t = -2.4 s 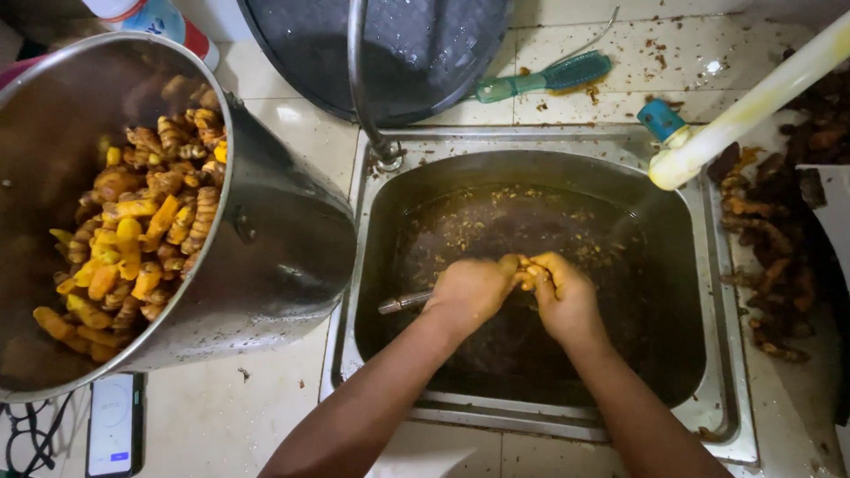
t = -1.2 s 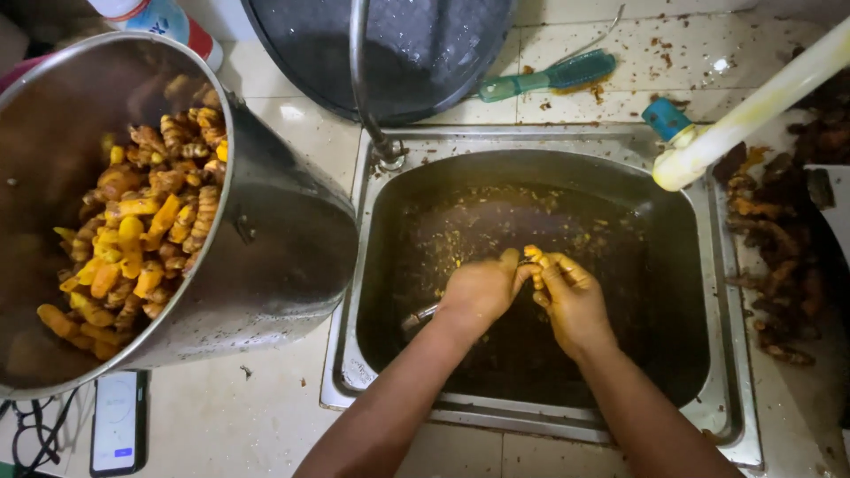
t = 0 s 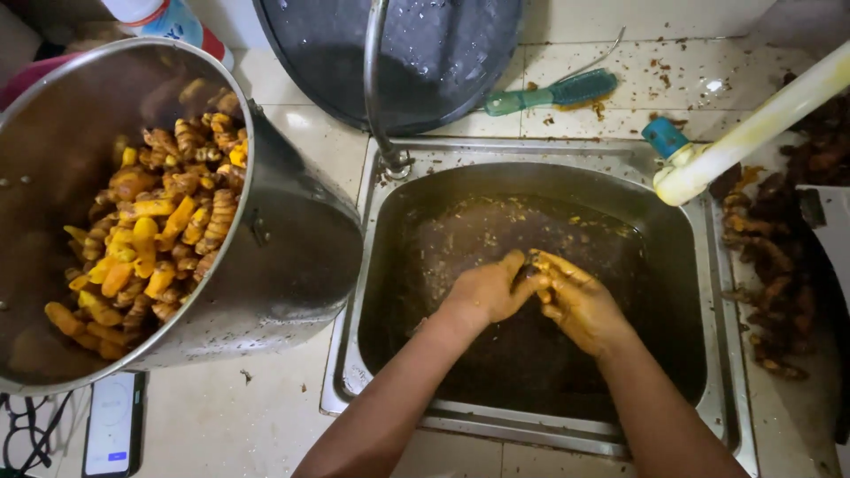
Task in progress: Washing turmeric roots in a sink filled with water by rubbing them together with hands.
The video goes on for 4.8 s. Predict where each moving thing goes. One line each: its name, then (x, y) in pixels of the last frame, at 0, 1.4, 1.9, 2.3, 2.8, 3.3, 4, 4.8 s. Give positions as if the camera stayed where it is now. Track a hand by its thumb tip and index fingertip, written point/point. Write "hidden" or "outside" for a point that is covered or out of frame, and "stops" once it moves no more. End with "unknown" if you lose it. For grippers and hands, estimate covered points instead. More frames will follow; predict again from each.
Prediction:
small metal knife: (425, 324) (426, 309) (420, 305) (421, 311) (473, 274) hidden hidden (413, 259)
small turmeric root: (541, 270) (541, 278) (540, 277) (545, 277) (553, 282) (518, 239) hidden hidden
left hand: (539, 278)/(519, 264) (537, 291)/(523, 282) (531, 295)/(517, 286) (538, 289)/(521, 282) (482, 287)/(473, 270) (454, 282)/(462, 264) (449, 280)/(446, 259) (431, 273)/(419, 262)
right hand: (547, 276)/(537, 257) (538, 284)/(532, 266) (543, 278)/(534, 267) (545, 278)/(540, 267) (541, 288)/(552, 278) (507, 247)/(508, 234) (499, 253)/(492, 252) (476, 351)/(481, 361)

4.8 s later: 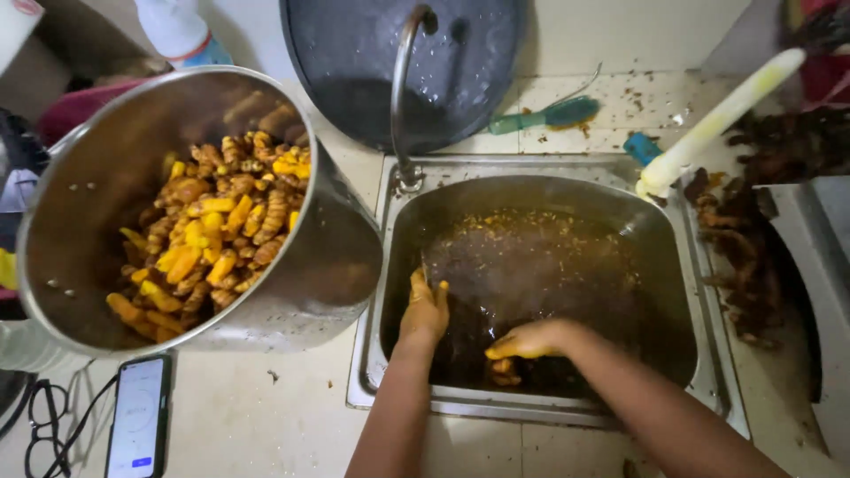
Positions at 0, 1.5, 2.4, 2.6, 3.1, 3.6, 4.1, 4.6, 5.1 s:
small metal knife: (424, 270) (520, 292) (511, 278) (507, 268) (518, 286) (447, 334) stops
knobby turmeric root: (503, 368) (530, 321) (534, 306) (535, 293) (534, 290) (537, 295) (537, 292) (540, 298) (536, 291)
left hand: (441, 282)/(428, 272) (530, 312)/(514, 304) (522, 299)/(518, 299) (505, 281)/(503, 271) (540, 311)/(509, 292) (537, 307)/(523, 298) (541, 303)/(519, 295) (541, 315)/(525, 285) (542, 309)/(517, 292)
right hand: (485, 355)/(489, 366) (544, 274)/(524, 279) (530, 294)/(528, 286) (540, 285)/(534, 277) (540, 284)/(530, 276) (540, 283)/(530, 276) (545, 285)/(529, 279) (544, 289)/(538, 290) (544, 283)/(538, 288)

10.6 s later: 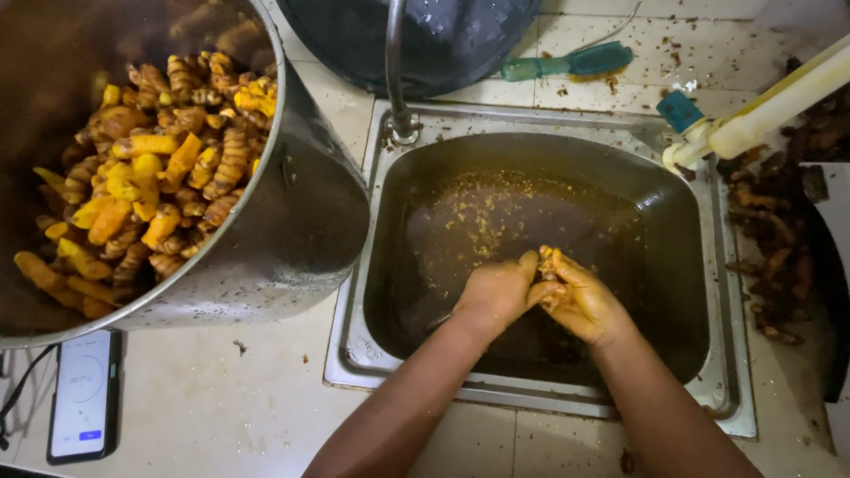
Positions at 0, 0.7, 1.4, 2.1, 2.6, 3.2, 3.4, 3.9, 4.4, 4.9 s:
small metal knife: (442, 320) (438, 324) (520, 263) (434, 317) stops
left hand: (551, 290)/(530, 261) (551, 289)/(524, 268) (549, 287)/(516, 269) (541, 285)/(515, 263) (546, 292)/(526, 275) (548, 288)/(524, 277) (548, 287)/(524, 270) (543, 287)/(512, 270) (546, 286)/(519, 274) (551, 292)/(519, 275)
right hand: (551, 254)/(542, 250) (556, 252)/(550, 255) (545, 256)/(533, 245) (547, 258)/(538, 247) (540, 262)/(536, 253) (541, 265)/(537, 252) (543, 262)/(541, 248) (538, 267)/(538, 249) (547, 264)/(544, 244) (561, 257)/(549, 235)

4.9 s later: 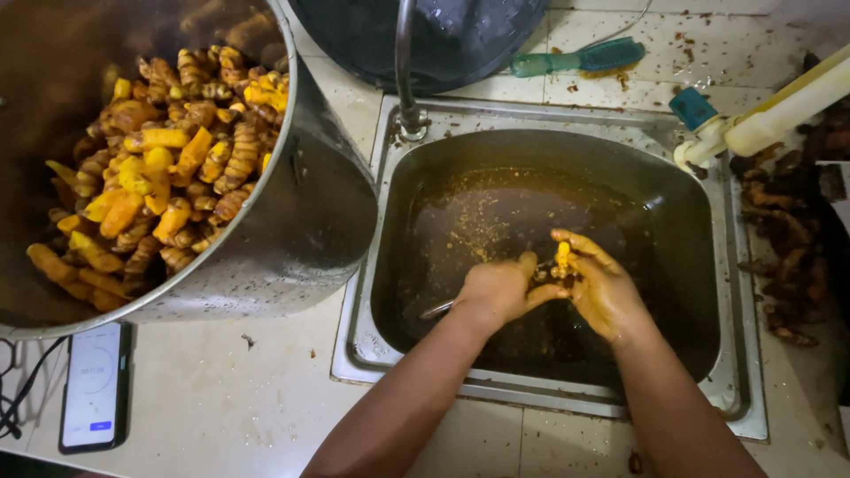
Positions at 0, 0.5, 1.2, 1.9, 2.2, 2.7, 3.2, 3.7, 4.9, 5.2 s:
small metal knife: (440, 309) (445, 319) (441, 313) (526, 256) (541, 271) (444, 321) (433, 308) (430, 309) hidden hidden
knobby turmeric root: (563, 262) (559, 269) (560, 275) (563, 273) (561, 275) (562, 277) (548, 269) (548, 273) (534, 220) (229, 19)
left hand: (559, 290)/(527, 272) (564, 295)/(540, 287) (564, 298)/(535, 290) (540, 261)/(516, 273) (562, 293)/(531, 283) (559, 285)/(537, 284) (548, 282)/(517, 274) (549, 287)/(522, 287) (471, 272)/(464, 250) (468, 257)/(474, 234)
right hand: (569, 255)/(558, 232) (560, 259)/(550, 253) (559, 262)/(551, 256) (575, 247)/(561, 263) (562, 249)/(552, 264) (565, 247)/(554, 261) (558, 258)/(543, 260) (560, 254)/(546, 262) (545, 220)/(525, 216) (231, 32)/outside

